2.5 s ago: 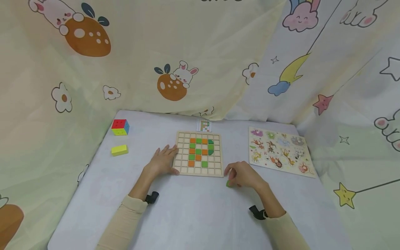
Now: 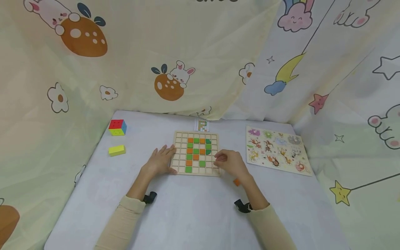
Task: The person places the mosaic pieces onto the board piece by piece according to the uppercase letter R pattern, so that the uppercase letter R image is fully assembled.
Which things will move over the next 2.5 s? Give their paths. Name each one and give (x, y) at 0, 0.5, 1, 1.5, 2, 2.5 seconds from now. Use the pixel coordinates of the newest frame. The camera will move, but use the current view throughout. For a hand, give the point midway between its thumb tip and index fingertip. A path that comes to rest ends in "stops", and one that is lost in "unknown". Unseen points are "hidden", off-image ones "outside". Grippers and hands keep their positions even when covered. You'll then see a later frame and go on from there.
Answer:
orange square mosaic tile: (237, 182) (237, 182) (239, 182) (233, 179) (220, 171) hidden
right hand: (216, 161) (235, 178) (238, 183) (233, 177) (221, 167) unknown

